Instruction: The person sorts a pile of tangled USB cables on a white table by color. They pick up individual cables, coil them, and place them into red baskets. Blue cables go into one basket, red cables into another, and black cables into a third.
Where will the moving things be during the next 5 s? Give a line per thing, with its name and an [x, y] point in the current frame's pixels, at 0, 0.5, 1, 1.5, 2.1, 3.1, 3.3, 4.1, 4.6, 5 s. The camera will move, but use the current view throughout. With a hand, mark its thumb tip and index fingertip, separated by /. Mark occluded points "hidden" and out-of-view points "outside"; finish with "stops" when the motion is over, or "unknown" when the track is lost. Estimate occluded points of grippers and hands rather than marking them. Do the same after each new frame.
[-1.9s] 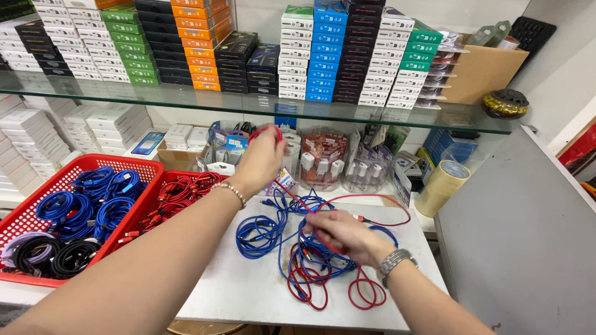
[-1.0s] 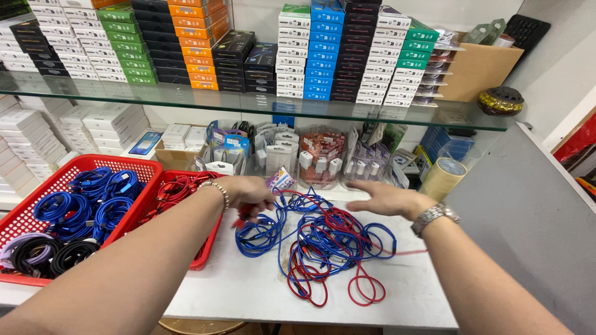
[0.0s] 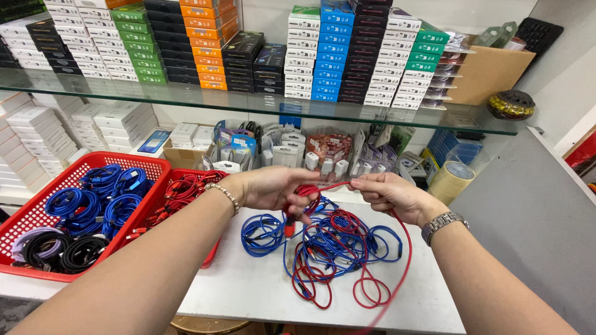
red braided USB cable: [305, 195] [303, 165] [330, 159] [294, 194] [287, 182] [313, 197] [312, 200] [259, 197] [167, 224] [181, 214]
left hand: [315, 176]/[308, 197] [315, 154]/[311, 165] [325, 135]/[332, 144] [314, 183]/[304, 203] [290, 161]/[294, 169] [314, 198]/[319, 194] [308, 205]/[310, 198] [250, 193]/[260, 194] [155, 223]/[150, 220] [176, 216]/[170, 203]
right hand: [356, 180]/[355, 188] [309, 201]/[295, 210] [333, 188]/[321, 190] [344, 184]/[338, 192] [286, 205]/[287, 194] [325, 194]/[328, 186] [325, 200]/[326, 192] [280, 189]/[271, 189] [180, 214]/[182, 210] [189, 218]/[193, 209]

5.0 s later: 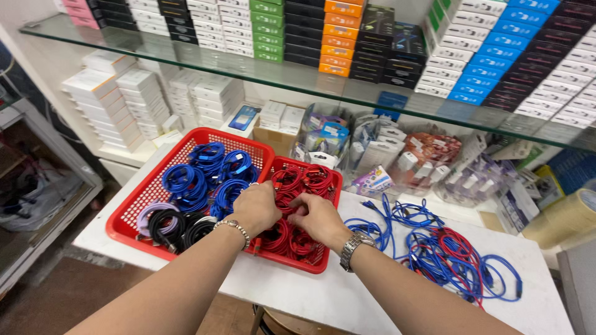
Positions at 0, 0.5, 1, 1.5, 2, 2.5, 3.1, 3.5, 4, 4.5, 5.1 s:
blue multi-head USB cable: [368, 233] [364, 244] [409, 230] [434, 230] [485, 201] [503, 233] [384, 175] [414, 219] [393, 177] [440, 215] [476, 209]
left hand: [278, 214]/[270, 198] [379, 214]/[376, 208] [388, 261]/[387, 252] [459, 230]/[452, 225] [370, 220]/[365, 218] [517, 181]/[490, 183] [349, 128]/[359, 131] [436, 190]/[430, 205] [338, 141]/[347, 147] [433, 196]/[432, 209] [484, 205]/[469, 226]
right hand: [292, 221]/[294, 209] [421, 242]/[420, 242] [479, 182]/[465, 176] [474, 252]/[470, 227] outside [518, 174]/[500, 163] [459, 220]/[453, 229] [437, 204]/[431, 221] [527, 240]/[519, 259] [480, 237]/[451, 237] [548, 215]/[529, 224]

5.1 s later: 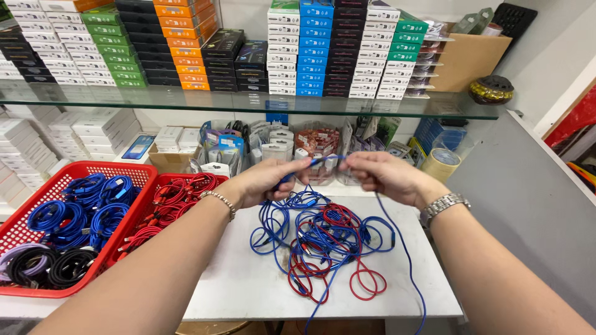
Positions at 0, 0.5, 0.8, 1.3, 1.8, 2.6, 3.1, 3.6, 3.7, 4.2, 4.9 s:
blue multi-head USB cable: [303, 169] [297, 151] [280, 174] [325, 174] [301, 164] [279, 155] [285, 163] [312, 162] [300, 165] [313, 191] [302, 187]
left hand: [304, 164]/[300, 184] [286, 112]/[297, 114] [291, 151]/[299, 159] [323, 144]/[328, 161] [308, 164]/[302, 167] [261, 132]/[264, 129] [273, 134]/[278, 137] [301, 141]/[311, 137] [304, 147]/[315, 148] [325, 172]/[329, 192] [310, 181]/[301, 192]
right hand: [352, 160]/[345, 171] [306, 202]/[294, 210] [291, 214]/[276, 226] [385, 147]/[379, 152] [313, 207]/[303, 212] [361, 203]/[361, 217] [340, 215]/[341, 197] [304, 214]/[291, 223] [296, 223]/[282, 234] [364, 174]/[360, 182] [339, 201]/[324, 213]

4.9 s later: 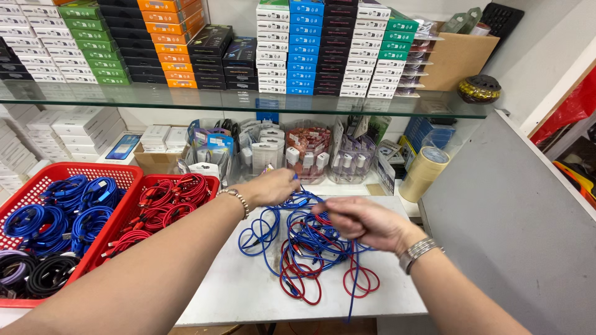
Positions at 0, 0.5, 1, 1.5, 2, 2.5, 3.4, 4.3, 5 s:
blue multi-head USB cable: [294, 186] [324, 156] [297, 194] [301, 203] [308, 208] [313, 193] [316, 194] [297, 189] [114, 180]
left hand: [303, 179]/[293, 191] [314, 125]/[328, 133] [302, 187]/[291, 207] [297, 181]/[304, 184] [310, 189]/[311, 212] [317, 178]/[318, 184] [309, 191]/[315, 187] [291, 182]/[288, 172] [115, 185]/[115, 175]
right hand: [331, 201]/[316, 213] [344, 190]/[332, 199] [327, 199]/[318, 206] [305, 230]/[298, 236] [318, 195]/[319, 201] [328, 181]/[323, 183] [328, 188]/[321, 187] [310, 183]/[304, 180] [157, 172]/[152, 171]

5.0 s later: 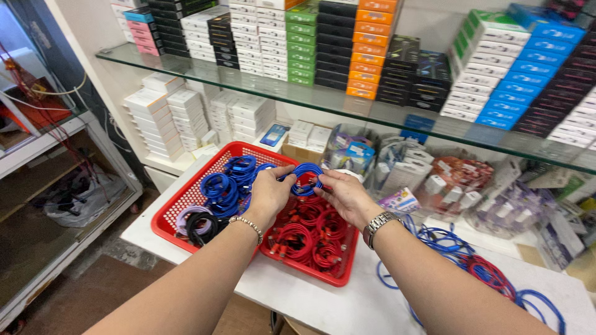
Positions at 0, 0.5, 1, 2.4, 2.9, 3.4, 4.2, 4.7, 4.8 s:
blue multi-head USB cable: [306, 180] [248, 159] [250, 162] [241, 168] stops
blue multi-head USB cable: hidden hidden hidden [463, 245] [448, 248] [463, 255] [492, 216] [474, 219] [476, 224]
red looped USB cable: hidden hidden hidden [522, 321] outside [530, 333] outside stops
left hand: [294, 179]/[292, 169] [232, 158]/[233, 151] [242, 158]/[239, 144] [464, 260]/[461, 258] [460, 280]/[440, 253] [456, 252]/[454, 245] [497, 192]/[497, 196] [501, 180]/[505, 196] [523, 182]/[531, 198]
right hand: [322, 175]/[316, 172] [262, 157]/[267, 151] [256, 160]/[263, 152] [472, 298]/[476, 299] outside [545, 301]/[544, 292] [503, 261]/[493, 254] [505, 224]/[510, 200] [477, 226]/[466, 222]

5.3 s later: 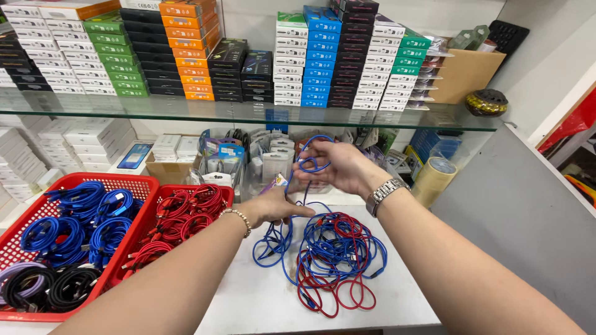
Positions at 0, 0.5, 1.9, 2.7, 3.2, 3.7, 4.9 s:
blue multi-head USB cable: [309, 163] [249, 170] [307, 178] [295, 172] [294, 171] [314, 186] [317, 179]
left hand: [309, 211]/[305, 195] [245, 161]/[257, 177] [283, 156]/[292, 167] [280, 155]/[291, 167] [271, 149]/[277, 162] [310, 172]/[312, 189] [318, 170]/[325, 184]
right hand: [316, 141]/[305, 155] [312, 192]/[310, 185] [343, 226]/[341, 240] [371, 209]/[371, 204] [350, 200]/[353, 213] [337, 201]/[340, 184] [379, 150]/[375, 157]

